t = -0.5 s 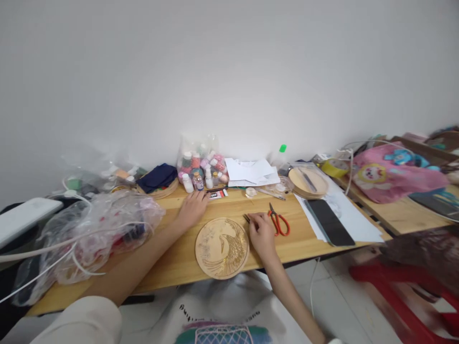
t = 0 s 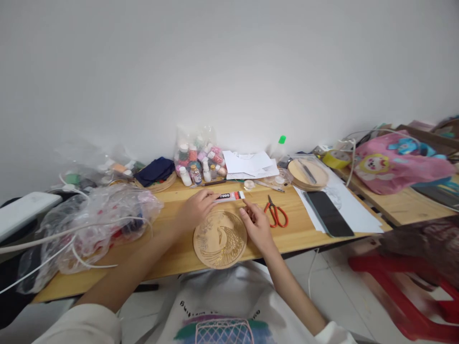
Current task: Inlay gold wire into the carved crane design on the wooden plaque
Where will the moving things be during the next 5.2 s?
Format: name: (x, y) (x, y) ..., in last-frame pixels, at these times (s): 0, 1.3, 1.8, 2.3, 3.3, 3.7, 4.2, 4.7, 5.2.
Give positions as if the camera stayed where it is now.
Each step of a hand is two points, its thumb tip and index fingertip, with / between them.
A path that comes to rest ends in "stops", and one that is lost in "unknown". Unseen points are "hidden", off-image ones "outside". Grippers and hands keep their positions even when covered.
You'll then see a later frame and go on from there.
B-7000 glue tube: (229, 196) (246, 190) (243, 183) (244, 188) (233, 194) (233, 194) (232, 195) (240, 191) (236, 179)
dark tweezers: (250, 213) hidden (246, 200) hidden hidden hidden hidden hidden hidden
left hand: (215, 201)/(221, 195) (203, 195)/(203, 191) (207, 211)/(211, 214) (222, 198)/(228, 196) (218, 198)/(221, 200) (217, 198)/(220, 201) (218, 198)/(221, 201) (220, 198)/(223, 199) (220, 182)/(221, 178)
right hand: (241, 208)/(240, 204) (258, 179)/(246, 187) (242, 166)/(241, 179) (242, 174)/(243, 185) (230, 185)/(230, 195) (229, 187)/(229, 196) (229, 187)/(229, 197) (240, 176)/(240, 187) (241, 172)/(237, 177)

